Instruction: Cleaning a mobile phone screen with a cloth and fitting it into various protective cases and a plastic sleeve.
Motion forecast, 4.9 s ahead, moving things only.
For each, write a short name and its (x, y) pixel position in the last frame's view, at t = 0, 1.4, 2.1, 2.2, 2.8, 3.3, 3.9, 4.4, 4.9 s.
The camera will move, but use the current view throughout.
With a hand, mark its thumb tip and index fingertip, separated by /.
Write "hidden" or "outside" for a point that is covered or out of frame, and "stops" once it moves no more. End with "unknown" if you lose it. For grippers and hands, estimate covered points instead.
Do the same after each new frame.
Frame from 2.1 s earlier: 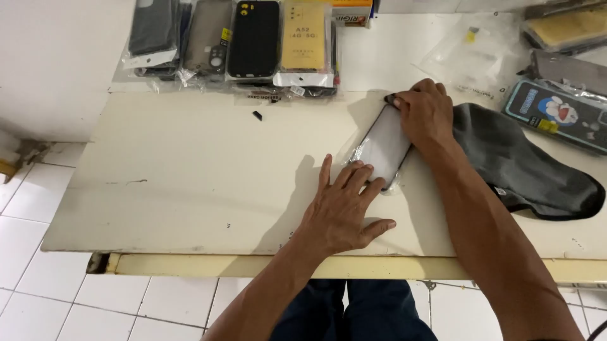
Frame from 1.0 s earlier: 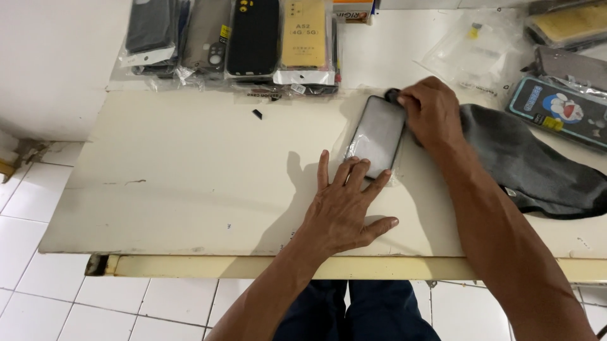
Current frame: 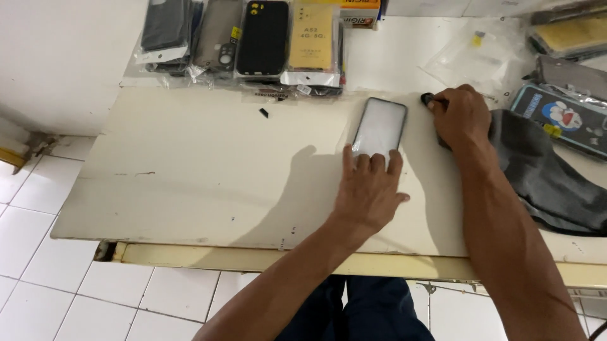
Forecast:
pink floral phone case in clear plastic sleeve: (379, 134) (368, 151) (360, 149) (359, 150) (359, 161) (366, 155) (370, 155) (369, 154) (362, 148)
dark grey cleaning cloth: (539, 173) (544, 177) (507, 164) (509, 164) (479, 162) (505, 163) (520, 170) (528, 173) (515, 173)
left hand: (406, 196)/(393, 153) (399, 232)/(371, 185) (391, 226)/(366, 183) (391, 225)/(366, 183) (390, 228)/(365, 189) (373, 209)/(372, 190) (357, 196)/(369, 188) (357, 190)/(362, 186) (354, 189)/(354, 191)
right hand: (438, 102)/(435, 99) (438, 103)/(434, 101) (382, 112)/(380, 105) (385, 110)/(383, 107) (349, 128)/(346, 121) (380, 112)/(376, 108) (383, 134)/(382, 125) (388, 172)/(379, 160) (372, 192)/(361, 186)

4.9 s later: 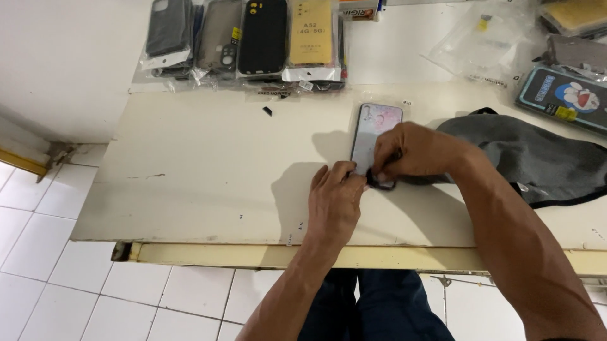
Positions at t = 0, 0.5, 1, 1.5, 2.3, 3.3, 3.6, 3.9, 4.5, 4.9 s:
pink floral phone case in clear plastic sleeve: (370, 140) (377, 144) (377, 145) (379, 146) (377, 143) (374, 151) (376, 144) (377, 144) (376, 152) (377, 144)
dark grey cleaning cloth: (531, 158) (532, 154) (526, 148) (522, 148) (529, 156) (517, 153) (521, 151) (530, 152) (513, 150) (531, 150)
right hand: (382, 184)/(371, 178) (397, 104)/(396, 100) (387, 102)/(382, 101) (385, 100)/(382, 96) (394, 191)/(381, 187) (358, 140)/(355, 136) (380, 106)/(378, 101) (404, 100)/(400, 98) (353, 135)/(354, 133) (395, 103)/(396, 98)

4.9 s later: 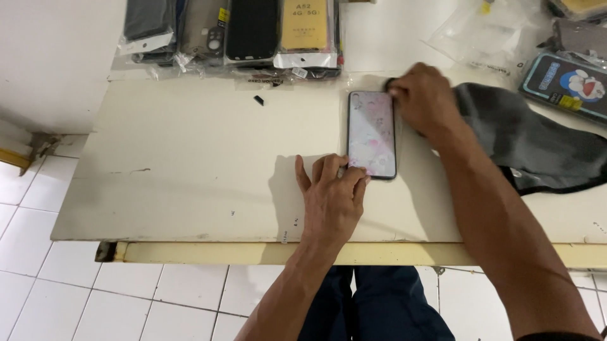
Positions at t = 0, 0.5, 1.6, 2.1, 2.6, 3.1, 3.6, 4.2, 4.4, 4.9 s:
pink floral phone case in clear plastic sleeve: (372, 134) (371, 135) (392, 68) (370, 52) (351, 36) (357, 50) (369, 50) (363, 51) (364, 49) (343, 46)
dark grey cleaning cloth: (527, 140) (531, 138) (544, 140) stops
left hand: (365, 179)/(364, 175) (363, 178)/(362, 175) (386, 81)/(379, 70) (350, 65)/(349, 71) (363, 72)/(355, 60) (335, 68)/(325, 88) (370, 100)/(362, 70) (359, 90)/(356, 70) (357, 85)/(356, 71) (340, 72)/(327, 85)
right hand: (390, 91)/(392, 86) (379, 122)/(399, 131) (410, 61)/(415, 53) (383, 99)/(388, 96) (369, 91)/(372, 85) (388, 81)/(398, 52) (385, 83)/(389, 79) (399, 89)/(396, 84) (400, 82)/(393, 84) (397, 77)/(401, 75)

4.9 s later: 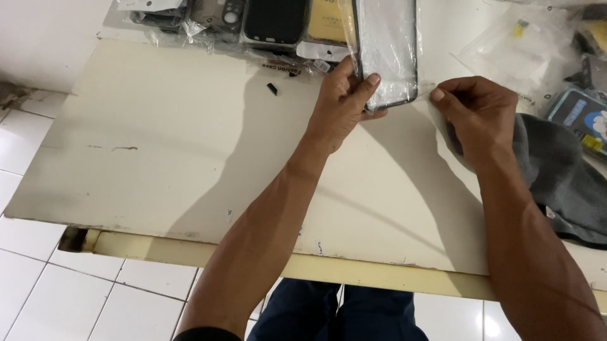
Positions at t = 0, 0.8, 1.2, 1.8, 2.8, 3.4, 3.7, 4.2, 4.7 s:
pink floral phone case in clear plastic sleeve: (388, 47) (416, 54) (432, 41) (388, 36) (438, 40) (447, 38) (454, 36) (450, 37) (436, 43)
left hand: (379, 76)/(361, 88) (407, 110)/(404, 73) (402, 87)/(367, 57) (390, 83)/(388, 87) (401, 99)/(396, 68) (389, 91)/(392, 73) (384, 87)/(396, 68) (399, 97)/(401, 75) (401, 98)/(397, 88)
right hand: (433, 92)/(438, 90) (421, 99)/(425, 102) (433, 86)/(438, 97) (394, 106)/(412, 86) (450, 87)/(452, 72) (435, 92)/(441, 84) (448, 87)/(452, 79) (444, 90)/(446, 79) (432, 93)/(436, 86)

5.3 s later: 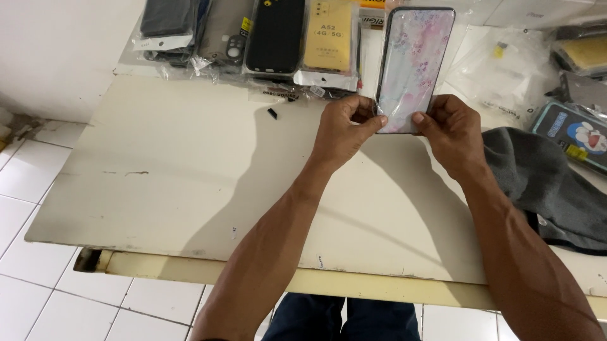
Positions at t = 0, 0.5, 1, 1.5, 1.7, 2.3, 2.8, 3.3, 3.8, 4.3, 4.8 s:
pink floral phone case in clear plastic sleeve: (414, 70) (408, 74) (400, 78) (396, 81) (397, 80) (404, 75) (406, 72) (419, 74) (409, 68) (424, 62) (421, 66)
left hand: (386, 119)/(381, 113) (381, 120)/(378, 114) (376, 119)/(372, 113) (374, 118)/(370, 108) (372, 118)/(369, 108) (368, 106)/(372, 100) (371, 121)/(373, 98) (375, 115)/(374, 99) (375, 114)/(371, 106) (372, 105)/(378, 95) (389, 116)/(388, 110)
right hand: (414, 113)/(418, 107) (413, 115)/(417, 109) (409, 115)/(409, 110) (399, 137)/(411, 108) (400, 136)/(414, 107) (399, 135)/(418, 107) (401, 132)/(419, 105) (401, 137)/(424, 114) (413, 125)/(423, 107) (429, 116)/(438, 95) (423, 120)/(434, 99)

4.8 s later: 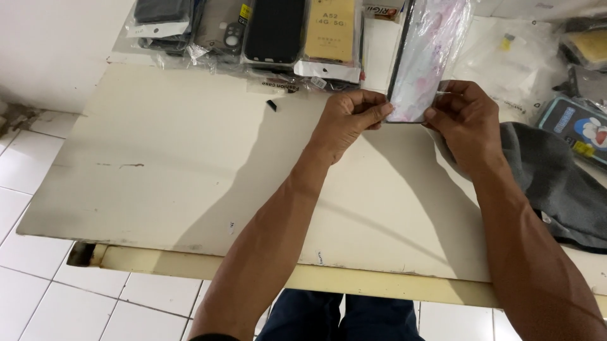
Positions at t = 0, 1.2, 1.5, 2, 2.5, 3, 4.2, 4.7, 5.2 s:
pink floral phone case in clear plastic sleeve: (426, 57) (422, 53) (428, 53) (420, 54) (397, 78) (396, 87) stops
left hand: (392, 109)/(391, 103) (394, 103)/(381, 98) (395, 105)/(382, 99) (392, 102)/(380, 97) (383, 107)/(367, 89) (386, 120)/(375, 98) (376, 127)/(373, 106) (376, 125)/(372, 108) (371, 126)/(371, 108)
right hand: (427, 113)/(437, 91) (415, 108)/(415, 108) (416, 108)/(416, 110) (416, 107)/(416, 106) (418, 107)/(421, 100) (411, 115)/(423, 96) (404, 126)/(416, 101) (406, 126)/(413, 103) (412, 123)/(411, 106)

